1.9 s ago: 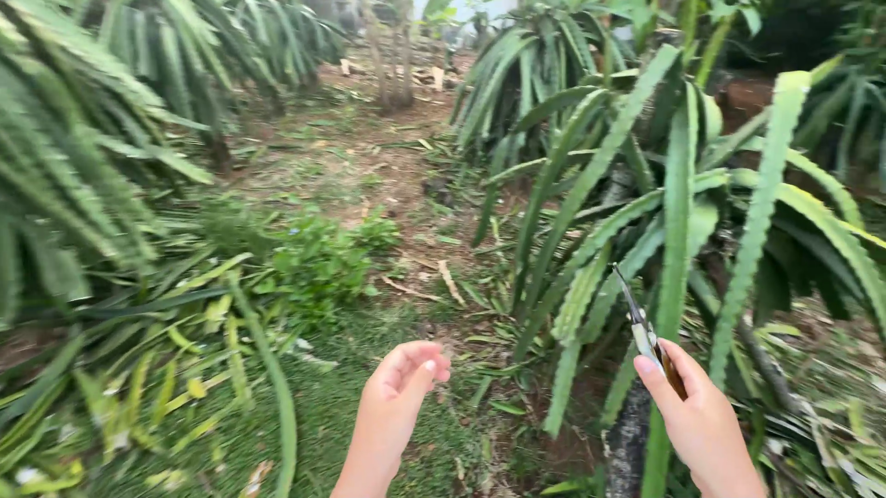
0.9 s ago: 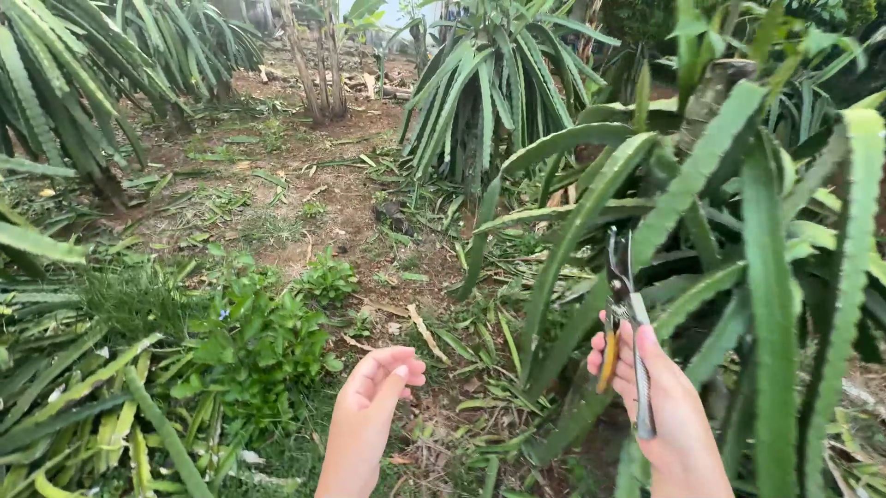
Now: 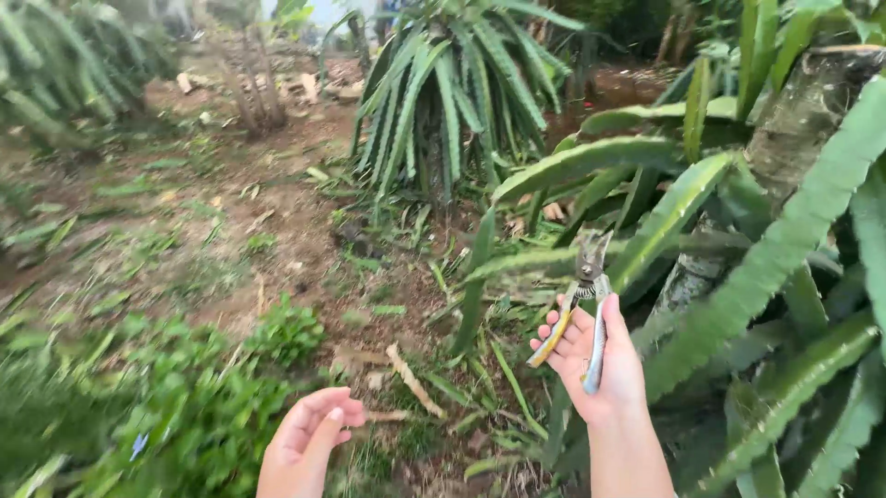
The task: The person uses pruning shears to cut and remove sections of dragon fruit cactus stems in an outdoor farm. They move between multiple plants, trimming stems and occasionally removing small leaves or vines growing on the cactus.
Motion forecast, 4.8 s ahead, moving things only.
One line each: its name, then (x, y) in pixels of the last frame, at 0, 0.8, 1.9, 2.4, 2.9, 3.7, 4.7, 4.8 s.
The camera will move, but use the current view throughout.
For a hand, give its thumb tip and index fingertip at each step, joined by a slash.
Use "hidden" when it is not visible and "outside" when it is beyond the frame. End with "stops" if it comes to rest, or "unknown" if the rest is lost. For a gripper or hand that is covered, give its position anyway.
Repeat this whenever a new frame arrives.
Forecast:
pruning shears with yellow and grey handles: (586, 293) (618, 211) (676, 214) (683, 215) (676, 213) (659, 220) (595, 217) (591, 219)
short slender yellow-green cactus shoot: (696, 111) (696, 111) (696, 111) (682, 89) (664, 81) (607, 139) (591, 180) (591, 183)
left hand: (336, 416)/(345, 395) (513, 205)/(522, 199) (683, 106)/(673, 105) (675, 110)/(670, 112) (669, 113)/(668, 122) (616, 168)/(611, 177) (586, 205)/(592, 210) (585, 206)/(592, 211)
right hand: (616, 297)/(563, 300) (641, 204)/(610, 208) (665, 198)/(686, 233) (666, 206)/(688, 235) (660, 207)/(675, 232) (648, 204)/(659, 237) (610, 200)/(612, 215) (608, 203)/(599, 217)

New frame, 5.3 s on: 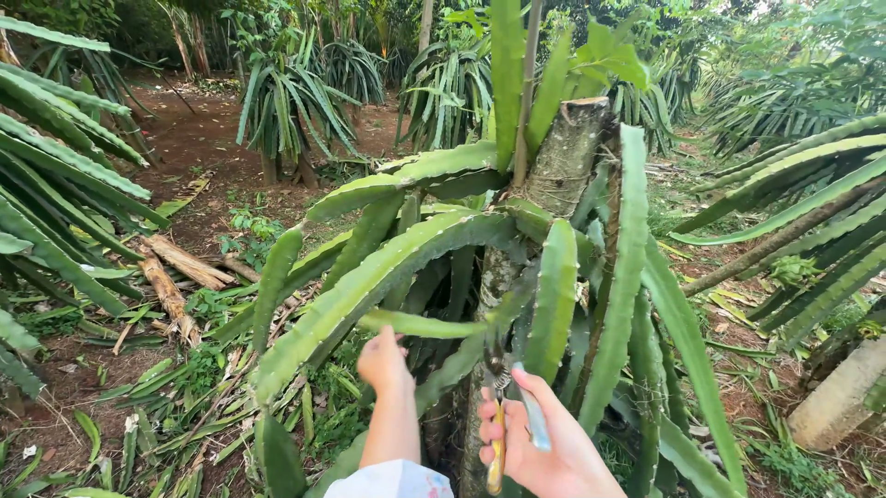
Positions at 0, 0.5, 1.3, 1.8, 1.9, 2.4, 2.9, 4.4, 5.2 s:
pruning shears with yellow and grey handles: (503, 387) (582, 355) (557, 185) (514, 183) (509, 181) (507, 179) (505, 182) (485, 182) (484, 180)
short slender yellow-green cactus shoot: (422, 326) outside hidden hidden hidden hidden hidden hidden hidden
long broad green cactus stem: (507, 79) (507, 79) (507, 79) (507, 79) (507, 79) (477, 53) (409, 65) (348, 168) (364, 177)
left hand: (388, 331)/(389, 333) (452, 304)/(445, 292) (446, 189)/(446, 181) (481, 119)/(472, 109) (478, 99)/(469, 88) (480, 60)/(471, 44) (426, 77)/(413, 82) (359, 158)/(359, 174) (375, 171)/(379, 191)
right hand: (520, 371)/(492, 393) (606, 354)/(557, 359) (555, 216)/(578, 180) (509, 204)/(543, 186) (510, 210)/(541, 184) (521, 209)/(535, 174) (520, 213)/(531, 170) (497, 210)/(510, 189) (481, 208)/(501, 202)

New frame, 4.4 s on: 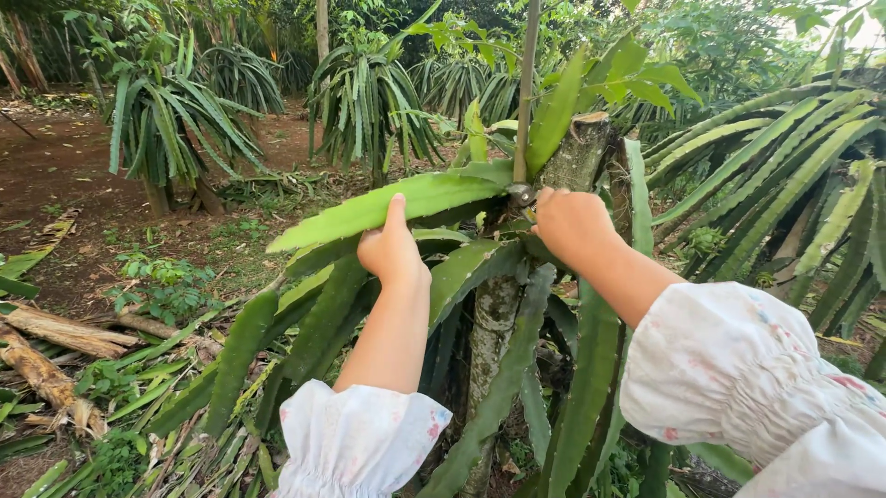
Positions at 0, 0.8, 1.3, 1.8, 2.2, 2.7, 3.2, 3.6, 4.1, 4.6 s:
pruning shears with yellow and grey handles: (525, 201) (523, 199) (529, 200) (529, 197) (535, 204) (534, 199) (491, 190) (490, 196) (494, 203) (554, 212)
long broad green cactus stem: (388, 206) (409, 214) (410, 216) (400, 193) (395, 160) (390, 155) (370, 164) (356, 189) (373, 224) (393, 210)
left hand: (403, 193)/(394, 210) (424, 206)/(423, 228) (409, 211)/(412, 231) (426, 206)/(407, 201) (457, 197)/(415, 169) (447, 201)/(409, 160) (457, 211)/(454, 192) (443, 176)/(451, 186) (440, 191)/(449, 202) (450, 201)/(463, 212)
right hand: (541, 229)/(558, 206) (524, 229)/(545, 221) (541, 238)/(561, 209) (540, 221)/(559, 211) (545, 235)/(573, 203) (539, 229)/(570, 201) (506, 226)/(526, 196) (510, 228)/(525, 191) (510, 231)/(528, 194) (554, 232)/(588, 205)

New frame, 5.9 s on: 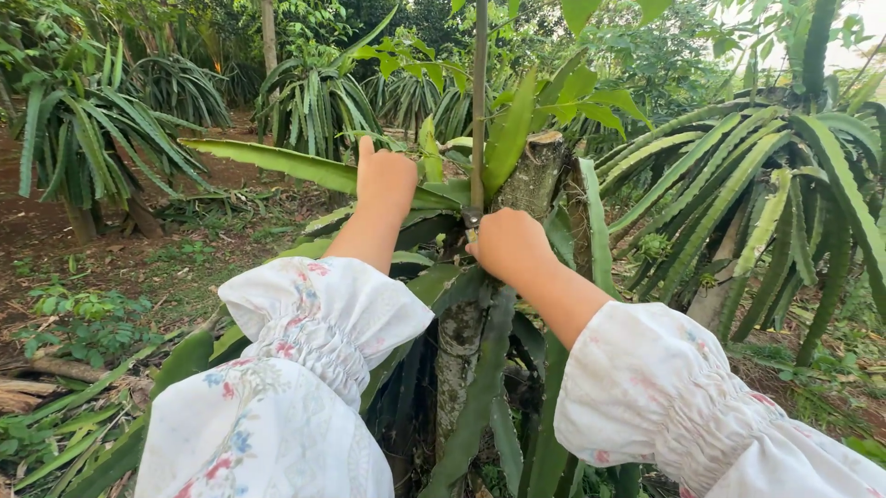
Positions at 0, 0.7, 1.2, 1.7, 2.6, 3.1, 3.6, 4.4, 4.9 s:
pruning shears with yellow and grey handles: (473, 221) (494, 289) (556, 405) outside outside outside outside hidden hidden
long broad green cactus stem: (321, 170) (358, 223) (320, 370) hidden hidden hidden hidden hidden hidden
left hand: (384, 174)/(393, 188) (347, 213)/(351, 204) (320, 325)/(315, 309) (652, 451)/(603, 373) outside outside outside unknown
right hand: (474, 245)/(501, 244) (497, 279)/(489, 291) (585, 429)/(549, 403) outside outside unknown

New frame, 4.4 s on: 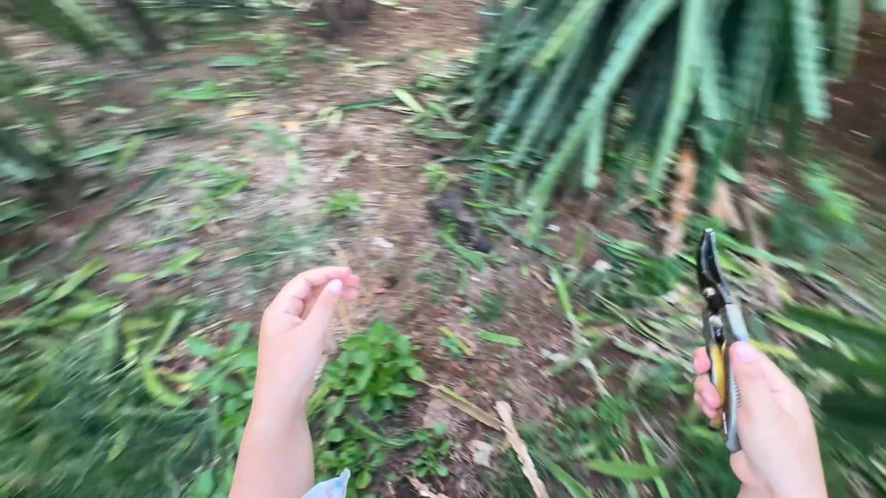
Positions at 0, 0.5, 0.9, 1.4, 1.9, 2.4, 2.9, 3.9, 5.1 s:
pruning shears with yellow and grey handles: (720, 325) (520, 204) (499, 148) (434, 117) (330, 79) (238, 36) (155, 26) outside outside
left hand: (335, 289)/(343, 274) (266, 276)/(274, 263) (317, 163)/(322, 159) (323, 97)/(326, 93) (228, 65)/(231, 63) (135, 47)/(135, 47) (63, 47)/(62, 49) outside outside
right hand: (740, 349)/(706, 357) (533, 221)/(516, 223) (513, 165)/(506, 157) (450, 129)/(442, 123) (346, 86)/(337, 81) (248, 34)/(240, 38) (161, 23)/(163, 38) outside outside

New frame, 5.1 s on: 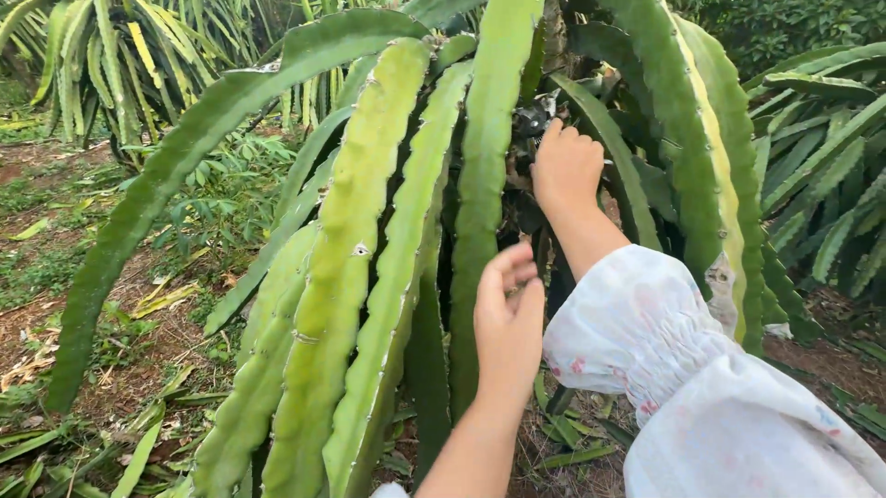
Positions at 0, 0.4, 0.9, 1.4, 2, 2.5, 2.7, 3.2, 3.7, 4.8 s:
pruning shears with yellow and grey handles: (540, 118) (551, 130) (601, 194) (577, 199) (572, 194) (714, 355) outside hidden hidden outside
small green cactus stem piece: hidden (557, 93) (557, 93) (561, 148) (570, 146) outside hidden hidden hidden hidden
left hand: (538, 286)/(530, 251) (546, 224)/(532, 193) (543, 210)/(533, 183) (550, 161)/(551, 138) (554, 167)/(554, 138) (638, 354)/(623, 302) (854, 482)/(836, 413) unknown
right hand: (542, 170)/(562, 124) (549, 170)/(575, 148) (578, 233)/(627, 209) (561, 228)/(591, 202) (564, 227)/(586, 207) (716, 425)/(741, 377) outside unknown

